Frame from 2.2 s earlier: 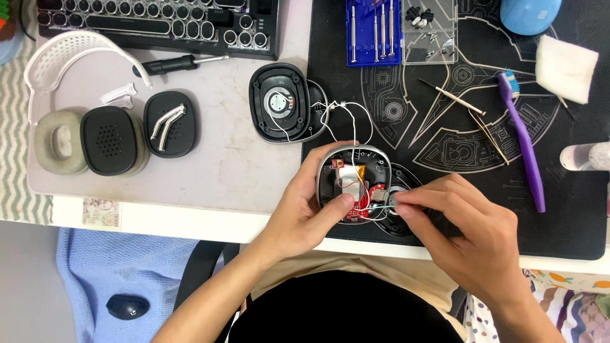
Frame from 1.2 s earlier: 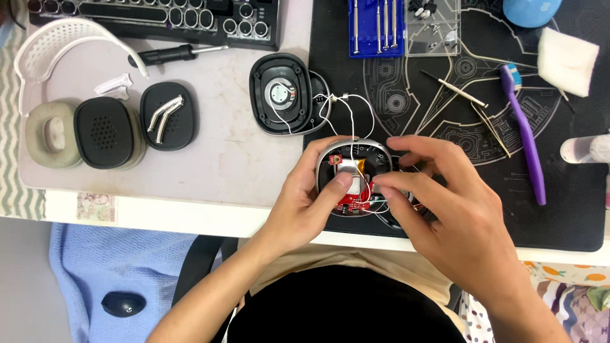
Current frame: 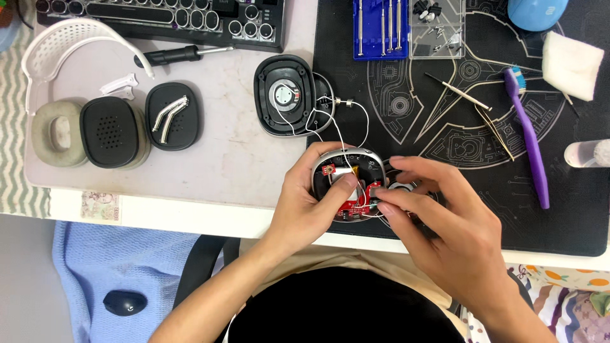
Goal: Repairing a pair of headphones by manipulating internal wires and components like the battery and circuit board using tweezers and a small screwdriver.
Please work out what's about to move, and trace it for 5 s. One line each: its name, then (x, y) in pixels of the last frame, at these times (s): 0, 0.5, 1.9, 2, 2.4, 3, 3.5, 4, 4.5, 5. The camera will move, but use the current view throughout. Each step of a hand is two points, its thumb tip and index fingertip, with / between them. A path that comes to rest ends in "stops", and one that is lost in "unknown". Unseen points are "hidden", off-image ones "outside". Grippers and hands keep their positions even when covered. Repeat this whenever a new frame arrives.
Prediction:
left hand: (352, 177)/(351, 152) (347, 174)/(353, 144) (347, 162)/(353, 144) (352, 168)/(354, 139) (324, 188)/(354, 131) (328, 184)/(353, 129) (332, 177)/(358, 130) stops
right hand: (388, 201)/(379, 195) (367, 178)/(352, 173) (380, 171)/(381, 171) (383, 172)/(382, 171) (342, 179)/(350, 175) (350, 164)/(349, 158) (356, 151)/(350, 154) (356, 151)/(350, 157) (356, 149)/(346, 157) (347, 157)/(341, 157)

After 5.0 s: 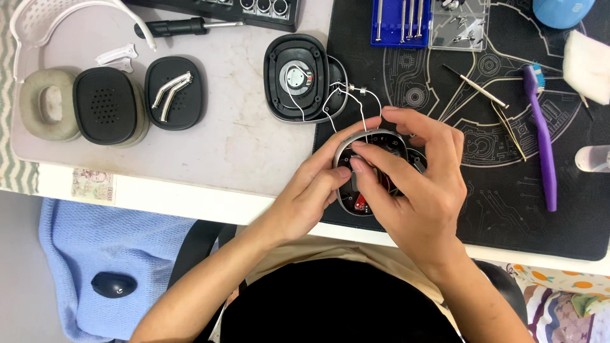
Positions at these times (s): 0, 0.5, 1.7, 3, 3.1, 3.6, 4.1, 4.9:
left hand: (343, 172)/(376, 122) (343, 170)/(374, 119) (345, 160)/(372, 116) (364, 172)/(373, 120) (368, 175)/(377, 121) (362, 163)/(371, 118) (364, 168)/(373, 121) (363, 169)/(371, 116)
right hand: (361, 148)/(357, 148) (363, 148)/(359, 149) (370, 154)/(366, 160) (407, 143)/(407, 148) (405, 141)/(405, 144) (407, 137)/(405, 140) (399, 138)/(395, 141) (399, 138)/(393, 145)

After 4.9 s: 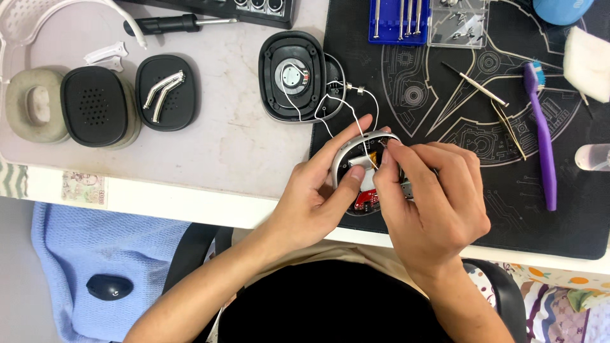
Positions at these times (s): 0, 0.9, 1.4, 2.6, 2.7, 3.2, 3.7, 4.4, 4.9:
left hand: (360, 171)/(368, 116) (362, 168)/(373, 124) (362, 168)/(375, 124) (364, 178)/(374, 125) (362, 180)/(373, 127) (365, 185)/(368, 127) (365, 182)/(371, 131) (361, 185)/(365, 135) (359, 176)/(367, 136)
right hand: (397, 138)/(391, 146) (394, 137)/(391, 145) (395, 139)/(394, 147) (400, 141)/(393, 154) (397, 143)/(393, 155) (405, 141)/(395, 163) (390, 147)/(392, 158) (388, 156)/(395, 169) (375, 173)/(392, 175)

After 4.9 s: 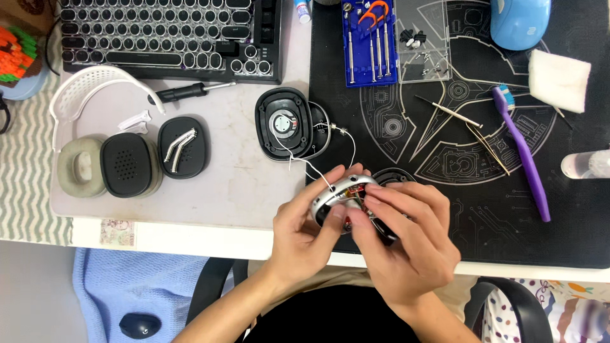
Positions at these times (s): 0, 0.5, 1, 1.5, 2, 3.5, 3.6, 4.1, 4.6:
left hand: (341, 206)/(343, 170) (334, 194)/(334, 155) (331, 188)/(344, 170) (339, 187)/(348, 173) (340, 188)/(347, 174) (332, 183)/(350, 171) (332, 185)/(348, 171) (335, 187)/(347, 172) (328, 179)/(342, 166)
right hand: (353, 201)/(367, 203) (365, 181)/(363, 171) (359, 178)/(357, 176) (356, 181)/(356, 181) (352, 187)/(353, 177) (360, 183)/(355, 174) (361, 181)/(354, 172) (359, 182)/(353, 173) (350, 202)/(364, 195)

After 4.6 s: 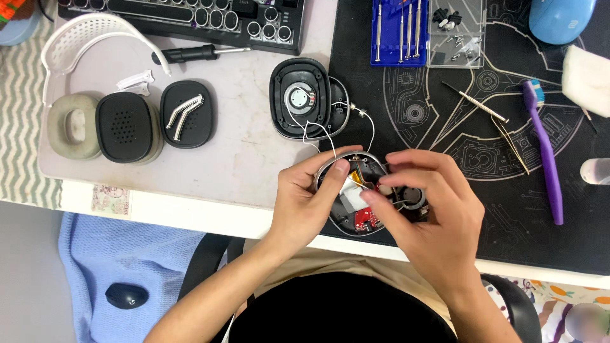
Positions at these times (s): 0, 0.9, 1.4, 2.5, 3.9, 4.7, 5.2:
open silver earcup shell with battery and red circuit board: (354, 194) (352, 193) (346, 192) (351, 177) (372, 186) (362, 187) (364, 190)
left hand: (346, 162)/(361, 150) (360, 174)/(360, 151) (356, 172)/(356, 153) (346, 154)/(353, 134) (359, 176)/(370, 144) (364, 180)/(369, 141) (362, 183)/(365, 139)
right hand: (367, 189)/(385, 182) (372, 171)/(374, 178) (379, 167)/(367, 172) (376, 174)/(387, 159) (379, 153)/(377, 168) (376, 168)/(386, 163) (390, 162)/(390, 156)

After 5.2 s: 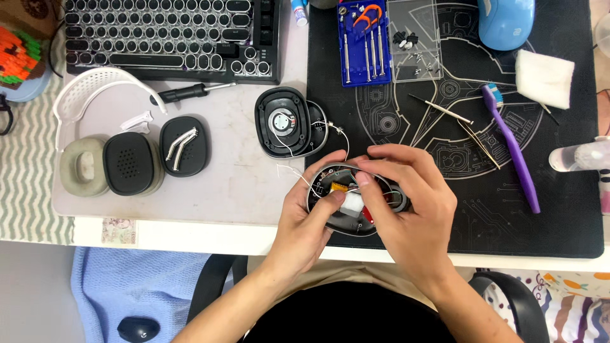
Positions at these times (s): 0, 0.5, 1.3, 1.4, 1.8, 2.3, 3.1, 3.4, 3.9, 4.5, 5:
open silver earcup shell with battery and red circuit board: (345, 199) (346, 200) (346, 201) (346, 201) (344, 205) (346, 206) (334, 195) (333, 193) (333, 196) (335, 186) (337, 189)
small thin metal precision screwdriver: (546, 109) (546, 109) (546, 109) (546, 109) (546, 109) (546, 109) hidden hidden (504, 101) hidden hidden
left hand: (344, 193)/(343, 153) (341, 186)/(346, 156) (351, 193)/(355, 159) (351, 192)/(353, 156) (336, 185)/(349, 161) (339, 186)/(353, 164) (323, 171)/(336, 158) (324, 170)/(340, 160) (327, 174)/(342, 162) (310, 173)/(331, 139) (309, 176)/(332, 141)
right hand: (363, 172)/(361, 167) (357, 176)/(354, 177) (356, 182)/(361, 185) (352, 182)/(362, 176) (353, 183)/(348, 179) (352, 182)/(349, 182) (537, 101)/(520, 92) (534, 117)/(544, 124) (523, 120)/(520, 101) (494, 129)/(512, 73) (347, 183)/(351, 199)

